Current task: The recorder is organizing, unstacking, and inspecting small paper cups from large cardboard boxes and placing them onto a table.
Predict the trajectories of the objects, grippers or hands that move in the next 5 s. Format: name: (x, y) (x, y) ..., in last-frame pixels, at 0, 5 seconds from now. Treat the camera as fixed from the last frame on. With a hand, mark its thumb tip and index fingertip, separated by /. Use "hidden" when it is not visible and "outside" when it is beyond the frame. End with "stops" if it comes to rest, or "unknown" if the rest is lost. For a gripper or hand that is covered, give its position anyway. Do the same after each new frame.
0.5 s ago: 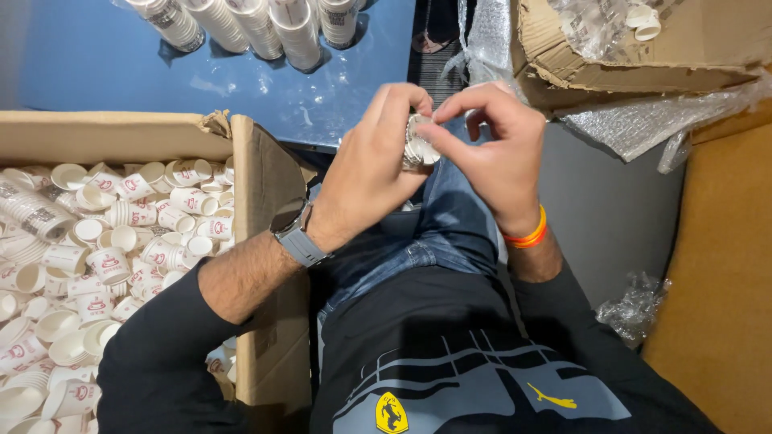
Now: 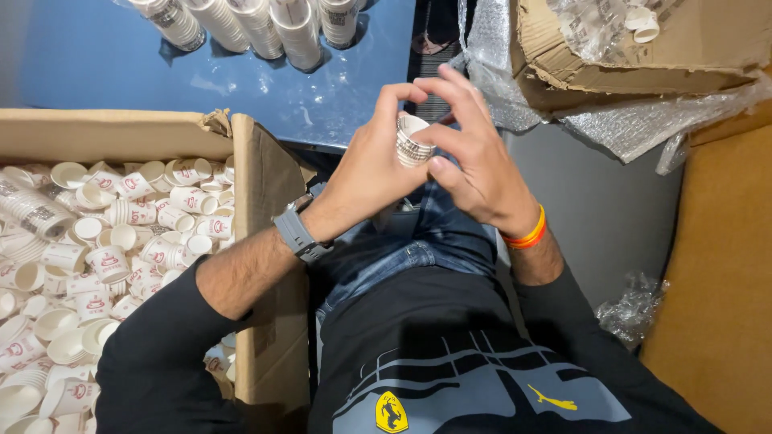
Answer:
right hand: (435, 156)/(418, 138) (454, 203)/(453, 188)

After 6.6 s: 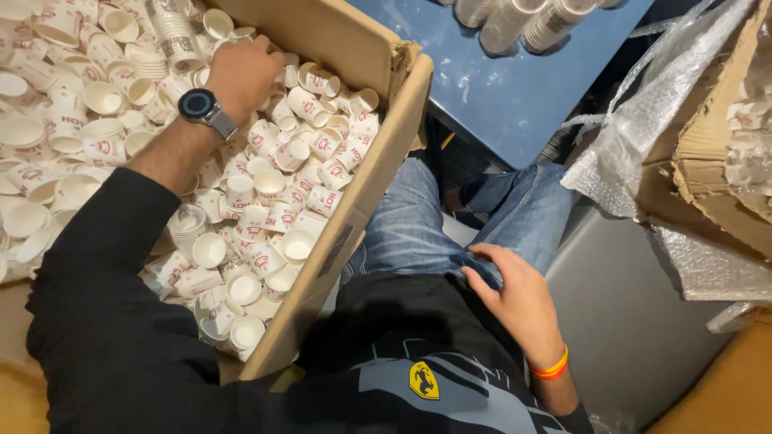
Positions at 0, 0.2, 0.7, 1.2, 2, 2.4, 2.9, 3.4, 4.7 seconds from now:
white paper cup with red print: hidden hidden (298, 62) (362, 94) (534, 110) (548, 108) (548, 108) (548, 108) hidden
white paper cup with red print: hidden hidden hidden hidden hidden (323, 136) (343, 76) (591, 85) (541, 104)
left hand: (268, 86)/(269, 67) (288, 75)/(290, 44) (301, 87)/(295, 49) (375, 133)/(371, 75) (299, 124)/(310, 101) (297, 138)/(316, 133) (339, 95)/(345, 49) (320, 81)/(308, 31) (414, 178)/(427, 117)
right hand: (467, 267)/(476, 248) (455, 255)/(464, 234) (437, 263)/(443, 239) (436, 244)/(455, 200) (509, 129)/(554, 78) (528, 152)/(599, 101) (464, 195)/(510, 137) (588, 115)/(602, 107) (574, 105)/(585, 91)

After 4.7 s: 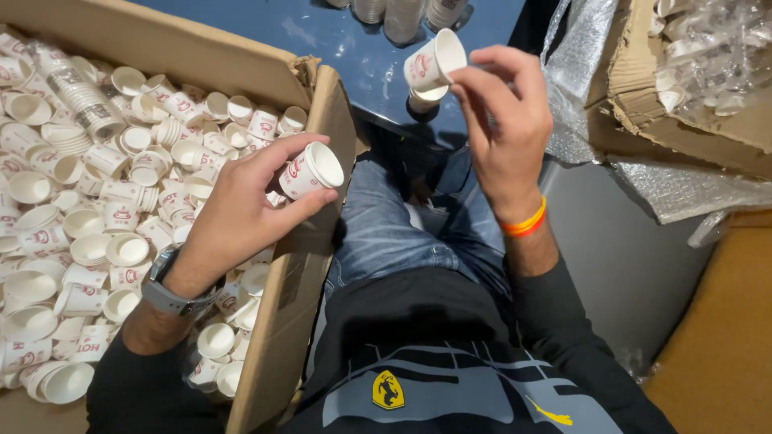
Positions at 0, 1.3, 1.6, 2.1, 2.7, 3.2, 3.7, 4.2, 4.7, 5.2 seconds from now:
white paper cup with red print: (434, 61) (441, 74) (444, 84) (444, 84) hidden hidden hidden hidden hidden hidden
white paper cup with red print: (310, 171) (388, 188) (389, 178) (470, 49) (438, 89) (452, 90) (452, 90) (452, 90) hidden hidden
white paper cup with red print: hidden hidden hidden hidden hidden hidden (340, 170) (472, 51) (455, 80) (455, 80)
white paper cup with red print: hidden hidden hidden hidden hidden hidden hidden hidden (251, 140) (331, 205)
left hand: (330, 199)/(324, 139) (398, 212)/(395, 153) (394, 194)/(390, 146) (334, 181)/(337, 157) (251, 145)/(233, 98) (264, 131)/(256, 120) (314, 191)/(319, 144) (254, 183)/(261, 154) (243, 136)/(260, 111) (315, 187)/(324, 166)
right hand: (454, 88)/(457, 73) (466, 99)/(456, 75) (423, 168)/(429, 132) (487, 91)/(483, 63) (456, 116)/(442, 77) (422, 162)/(421, 139) (365, 205)/(360, 176) (491, 90)/(484, 60) (414, 147)/(418, 89) (359, 240)/(340, 202)

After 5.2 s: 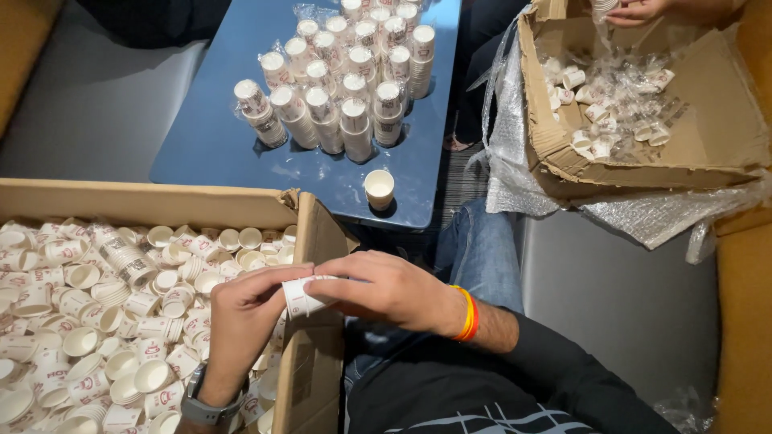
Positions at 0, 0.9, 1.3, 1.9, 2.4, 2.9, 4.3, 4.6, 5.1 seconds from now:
white paper cup with red print: (308, 295) (380, 188) (379, 187) hidden hidden hidden hidden hidden hidden
white paper cup with red print: hidden (304, 279) (319, 293) (379, 189) (371, 183) (371, 183) (371, 183) (371, 183) hidden
short stack of nested paper cups: hidden hidden hidden hidden hidden (271, 260) (294, 270) (295, 261) (331, 253)
white paper cup with red print: hidden hidden hidden hidden hidden hidden (310, 266) (359, 214) (376, 184)
left hand: (299, 285)/(303, 267) (300, 280)/(308, 261) (319, 300)/(307, 265) (265, 274)/(256, 263) (258, 266)/(250, 263) (245, 268)/(230, 232) (287, 286)/(262, 258) (280, 281)/(253, 261) (309, 270)/(291, 248)
right hand: (335, 319)/(310, 290) (376, 210)/(385, 173) (337, 316)/(306, 302) (373, 212)/(382, 196) (365, 230)/(368, 205) (316, 288)/(312, 247) (312, 311)/(302, 260) (366, 232)/(358, 195) (377, 194)/(380, 161)

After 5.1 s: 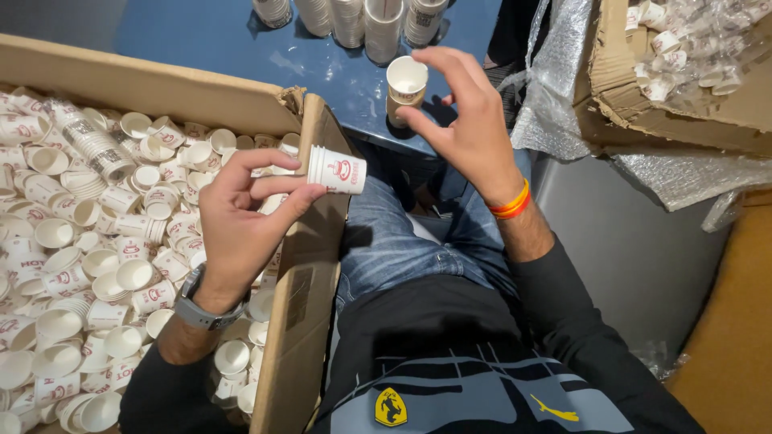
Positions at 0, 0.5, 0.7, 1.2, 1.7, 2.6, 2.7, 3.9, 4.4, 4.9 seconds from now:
short stack of nested paper cups: (337, 170) (379, 44) (388, 42) (420, 80) (390, 73) stops
white paper cup with red print: hidden (440, 78) (418, 70) hidden hidden hidden hidden hidden hidden hidden
short stack of white paper cups: hidden hidden hidden hidden hidden hidden hidden (206, 133) (295, 191) (389, 99)
pair of red-printed paper cups: hidden hidden hidden hidden hidden hidden hidden (130, 104) (236, 139) (135, 175)
left hand: (313, 191)/(292, 161) (368, 72)/(348, 32) (381, 59)/(369, 15) (431, 102)/(433, 85) (162, 130)/(148, 121) (204, 179)/(201, 159) (202, 168)/(193, 158) (171, 142)/(155, 131) (271, 187)/(263, 162) (156, 183)/(114, 182)
right hand: (406, 105)/(420, 57) (418, 108)/(435, 34) (414, 98)/(427, 47) (420, 128)/(456, 46) (387, 136)/(418, 73) (387, 134)/(411, 85) (388, 135)/(411, 87) (391, 147)/(423, 103) (318, 213)/(290, 174) (369, 126)/(401, 99)

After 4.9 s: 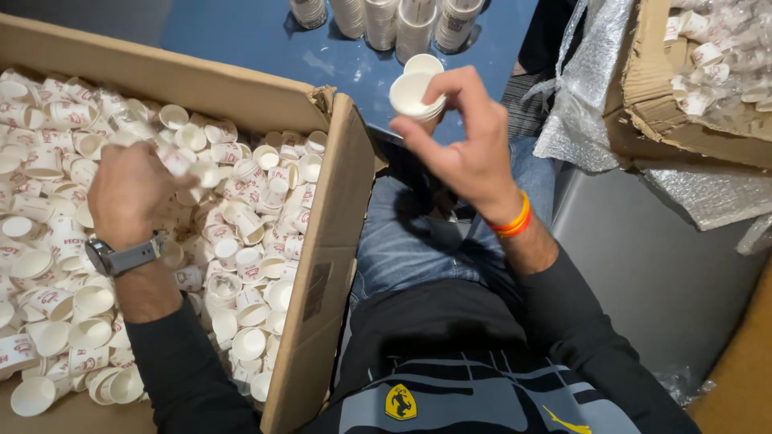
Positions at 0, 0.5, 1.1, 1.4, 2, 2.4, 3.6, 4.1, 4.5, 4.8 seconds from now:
short stack of white paper cups: (417, 98) (438, 59) (435, 69) (446, 75) hidden hidden hidden hidden hidden hidden
white paper cup with red print: hidden hidden hidden (355, 99) (471, 62) (441, 61) stops
clear plastic sleeve: hidden hidden hidden hidden hidden hidden hidden (702, 344) (623, 243) (611, 152)
left hand: (187, 169)/(149, 165) (268, 204)/(273, 176) (267, 206)/(246, 187) (369, 120)/(358, 36) (453, 83)/(452, 39) (448, 107)/(447, 36) (302, 407)/(314, 401) unknown
right hand: (395, 123)/(429, 99) (413, 84)/(442, 78) (412, 97)/(439, 52) (418, 105)/(472, 51) (421, 113)/(460, 62) (507, 168)/(532, 133) (582, 420)/(587, 417) (643, 329)/(648, 333) (632, 256)/(646, 253) (607, 193)/(602, 190)

